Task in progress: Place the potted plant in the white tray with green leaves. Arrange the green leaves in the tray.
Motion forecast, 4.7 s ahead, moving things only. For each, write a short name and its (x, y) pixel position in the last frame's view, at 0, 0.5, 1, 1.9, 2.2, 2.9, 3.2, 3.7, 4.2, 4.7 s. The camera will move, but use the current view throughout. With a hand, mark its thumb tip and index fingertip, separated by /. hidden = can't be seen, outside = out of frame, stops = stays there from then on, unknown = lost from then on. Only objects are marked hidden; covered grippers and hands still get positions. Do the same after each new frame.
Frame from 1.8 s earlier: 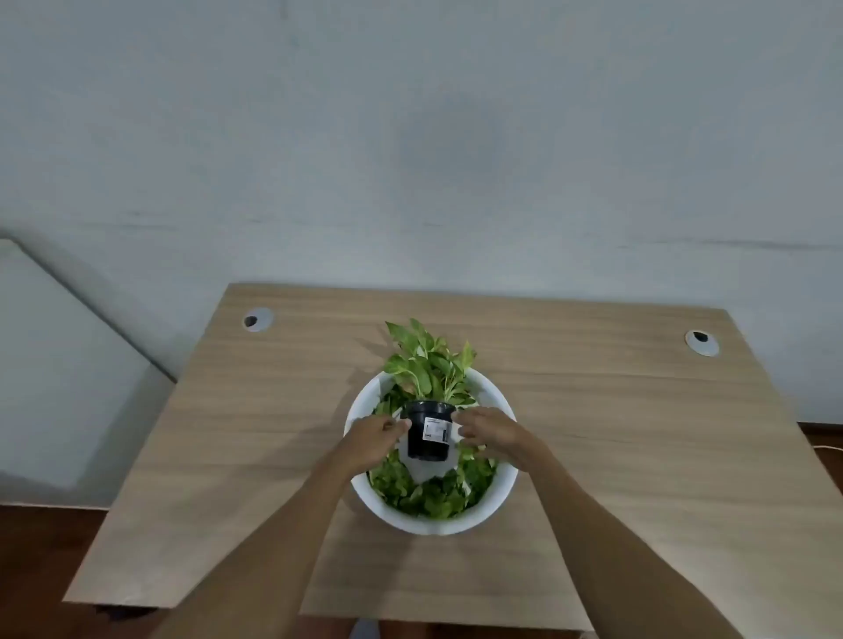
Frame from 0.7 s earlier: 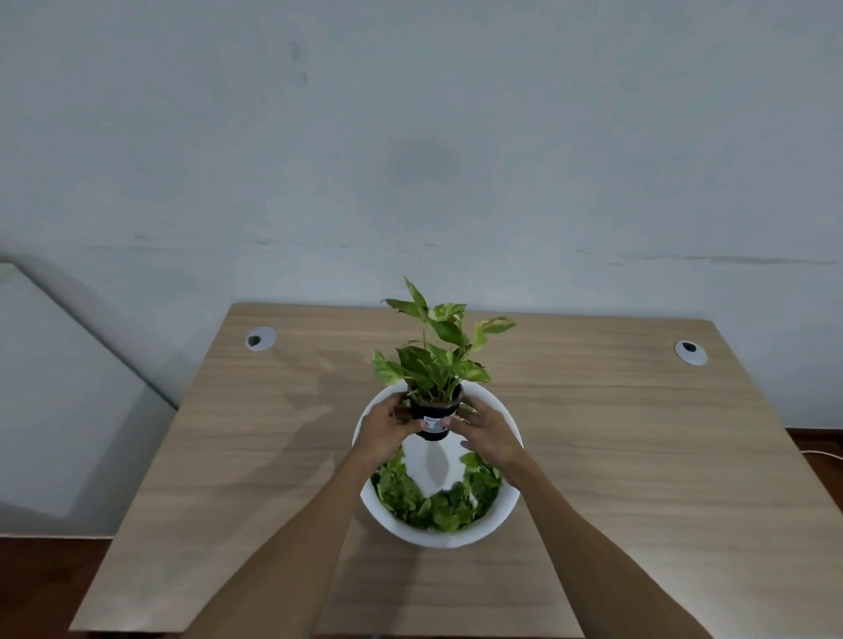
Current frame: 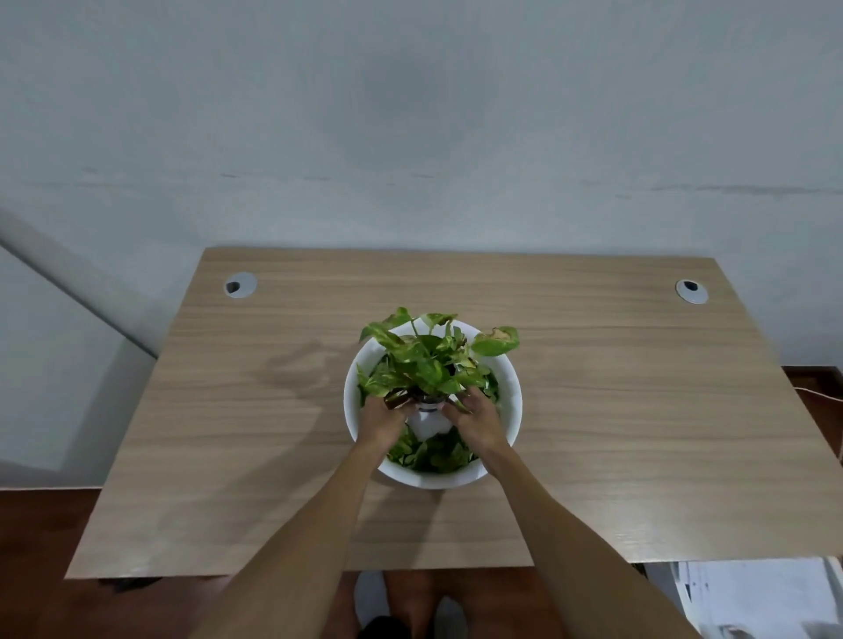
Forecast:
pile of loose green leaves: (432, 452) (432, 452) (428, 451) (432, 447) (438, 450) (413, 452) (427, 453) (461, 439) stops
left hand: (418, 407)/(413, 390) (418, 403)/(419, 385) (377, 391)/(382, 392) (397, 419)/(388, 390) (396, 459)/(390, 475) (348, 413)/(349, 408) (353, 421)/(354, 424) (396, 460)/(396, 455) (352, 410)/(363, 417) (362, 404)/(368, 412)
right hand: (442, 405)/(443, 387) (443, 403)/(441, 389) (475, 417)/(469, 386) (476, 416)/(474, 386) (474, 439)/(468, 420) (463, 453)/(452, 442) (477, 418)/(480, 393) (464, 456)/(454, 427) (388, 461)/(387, 439) (371, 439)/(379, 393)

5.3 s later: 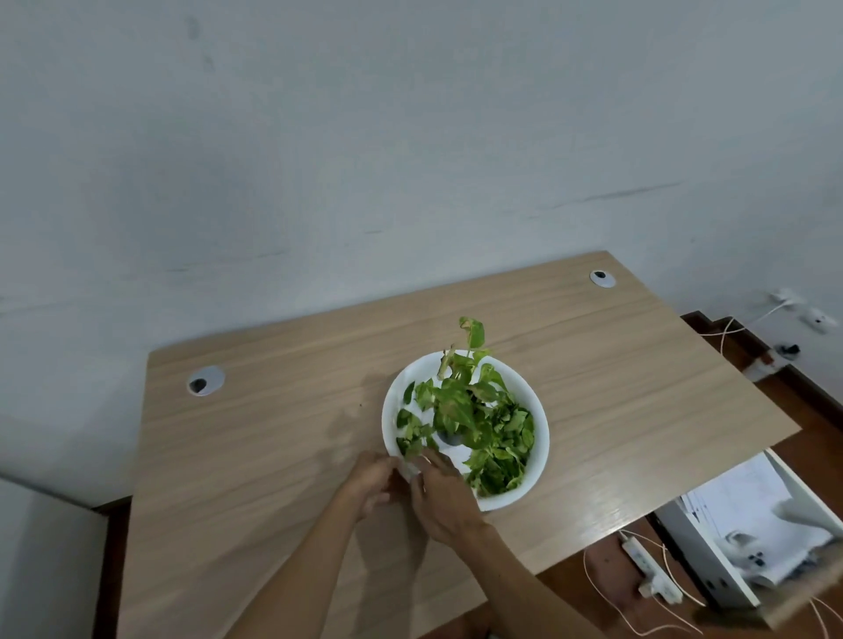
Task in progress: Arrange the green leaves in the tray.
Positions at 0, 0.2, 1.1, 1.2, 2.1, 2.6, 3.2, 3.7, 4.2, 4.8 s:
round white tray: (465, 431) (465, 431) (464, 433) (464, 433) (459, 435) (459, 435) (445, 430) (440, 426) stops
pile of loose green leaves: (501, 455) (501, 455) (501, 455) (501, 455) (485, 463) (490, 461) (499, 418) stops
left hand: (405, 472)/(412, 470) (394, 459)/(400, 458) (383, 463)/(395, 461) (394, 459)/(397, 460) (412, 486)/(405, 482) (383, 448)/(388, 457) (379, 444)/(383, 454) (381, 448)/(384, 457) (376, 448)/(383, 461) (393, 466)/(389, 469)
right hand: (416, 471)/(409, 452) (392, 465)/(398, 425) (399, 457)/(404, 409) (400, 463)/(404, 426) (513, 455)/(495, 437) (504, 476)/(511, 493) (536, 435)/(518, 431) (507, 392)/(482, 366) (496, 427)/(479, 392) (523, 427)/(503, 414)

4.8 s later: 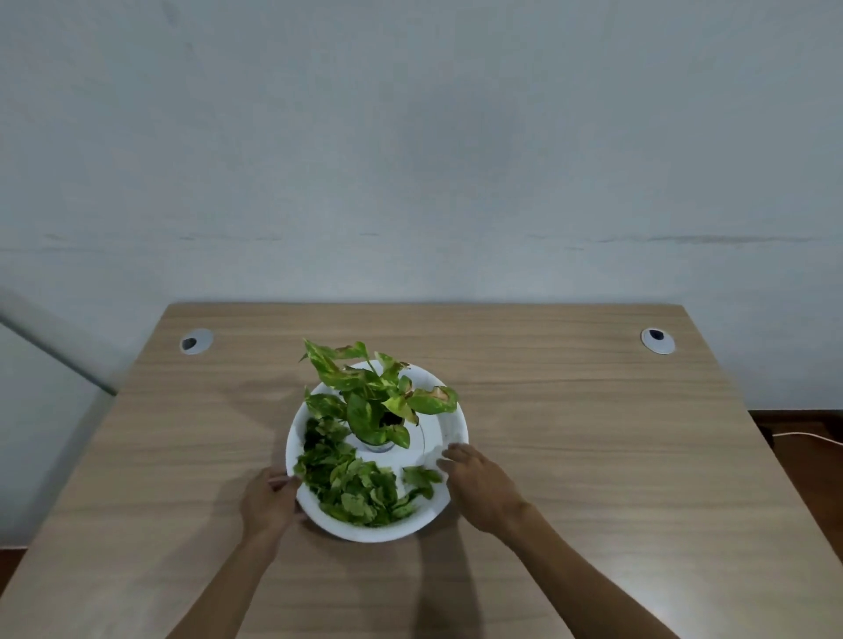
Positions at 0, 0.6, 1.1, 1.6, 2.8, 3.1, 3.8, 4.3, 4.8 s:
round white tray: (377, 451) (369, 452) (371, 451) (375, 443) (408, 448) (408, 448) (412, 445) (408, 448) (403, 454)
pile of loose green leaves: (350, 484) (350, 484) (350, 484) (350, 484) (333, 474) (355, 481) (359, 477) (335, 487) (336, 490)
left hand: (302, 480)/(296, 481) (290, 435)/(288, 432) (292, 434)/(287, 433) (293, 437)/(290, 437) (331, 476)/(332, 469) (324, 465)/(325, 469) (312, 458)/(319, 447) (312, 462)/(323, 456) (347, 453)/(336, 418)
right hand: (455, 490)/(441, 466) (440, 461)/(429, 428) (423, 527)/(414, 472) (407, 494)/(408, 448) (335, 477)/(341, 436) (332, 475)/(338, 462) (341, 503)/(344, 475) (379, 491)/(385, 471) (386, 492)/(394, 464)

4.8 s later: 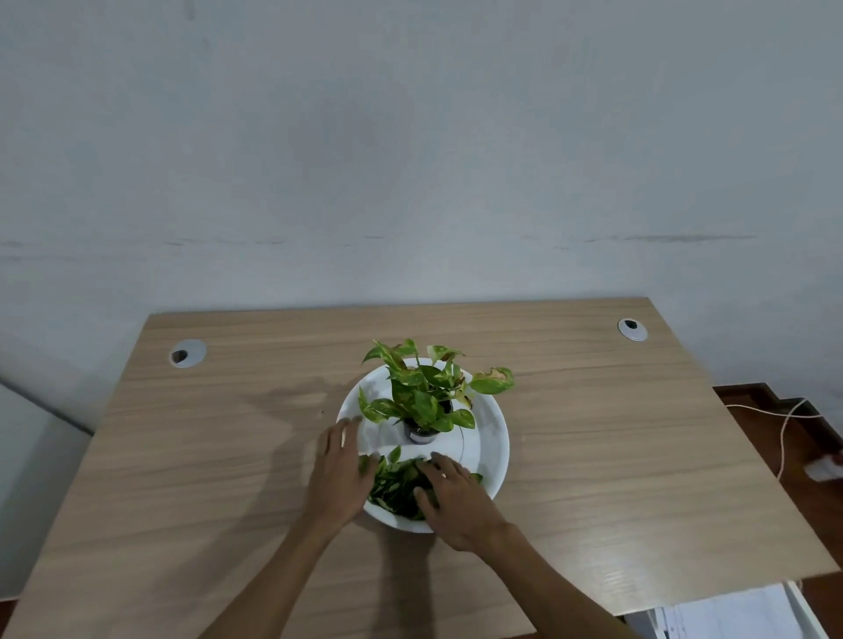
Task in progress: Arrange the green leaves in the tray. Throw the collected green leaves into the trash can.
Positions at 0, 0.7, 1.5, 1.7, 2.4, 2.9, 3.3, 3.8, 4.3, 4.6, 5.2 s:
pile of loose green leaves: (402, 485) (407, 484) (407, 496) (406, 503) (413, 476) (415, 471) (420, 462) (418, 459) (384, 472) (305, 479) outside
left hand: (377, 453)/(360, 420) (403, 513)/(403, 450) (384, 508)/(403, 456) (380, 496)/(398, 481) (374, 482)/(382, 483) (385, 481)/(383, 484) (396, 466)/(376, 480) (399, 466)/(392, 470) (354, 489)/(352, 485) (266, 496)/(255, 491) outside
right hand: (421, 487)/(422, 460) (411, 505)/(427, 464) (412, 517)/(420, 468) (420, 518)/(411, 487) (442, 489)/(430, 482) (447, 485)/(434, 477) (453, 476)/(443, 481) (442, 462)/(445, 467) (411, 477)/(415, 495) (332, 486)/(332, 505) outside

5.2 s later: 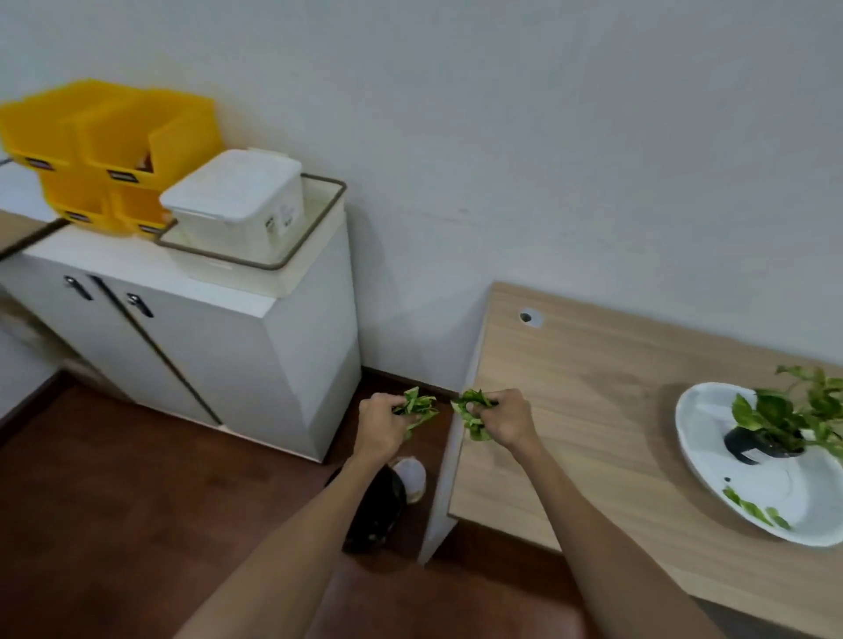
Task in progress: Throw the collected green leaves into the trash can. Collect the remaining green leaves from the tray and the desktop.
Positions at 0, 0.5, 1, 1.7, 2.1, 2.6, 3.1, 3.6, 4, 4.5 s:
pile of loose green leaves: (444, 411) (363, 483) (362, 508) (362, 520) (362, 520) (362, 520) (362, 520) (362, 520) (362, 520) hidden
left hand: (422, 413)/(414, 407) (339, 479)/(335, 479) (346, 498)/(339, 497) (340, 501)/(346, 498) (338, 498)/(340, 492) (340, 500)/(341, 488) (341, 497)/(346, 482) (329, 482)/(325, 469) (314, 433)/(303, 413) (448, 346)/(427, 322)
right hand: (467, 408)/(475, 421) (366, 458)/(372, 461) (366, 488)/(367, 484) (355, 490)/(358, 490) (359, 499)/(360, 483) (348, 487)/(369, 464) (354, 487)/(367, 470) (344, 474)/(358, 457) (342, 415)/(362, 404) (489, 344)/(503, 326)

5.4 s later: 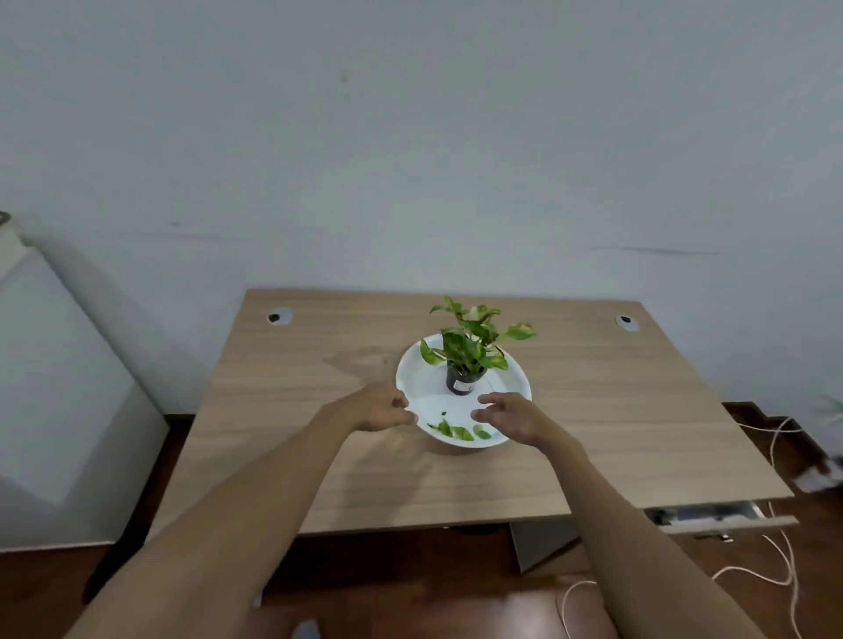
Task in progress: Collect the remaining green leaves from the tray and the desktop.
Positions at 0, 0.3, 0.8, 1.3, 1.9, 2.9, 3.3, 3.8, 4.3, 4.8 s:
small bunch of green leaves: (456, 431) (456, 431) (456, 431) (452, 430) (470, 435) (460, 435) (476, 440) (399, 401) (359, 424) (381, 452)
left hand: (417, 419)/(407, 418) (445, 411)/(428, 416) (414, 404)/(404, 377) (418, 410)/(410, 402) (418, 410)/(408, 407) (416, 410)/(409, 408) (417, 409)/(414, 410) (354, 406)/(367, 385) (341, 405)/(348, 382) (369, 434)/(372, 415)
right hand: (472, 415)/(478, 402) (488, 415)/(488, 406) (482, 424)/(478, 421) (467, 414)/(440, 408) (479, 417)/(445, 399) (485, 430)/(458, 434) (479, 431)/(475, 441) (404, 388)/(392, 393) (368, 403)/(356, 408) (432, 401)/(413, 395)

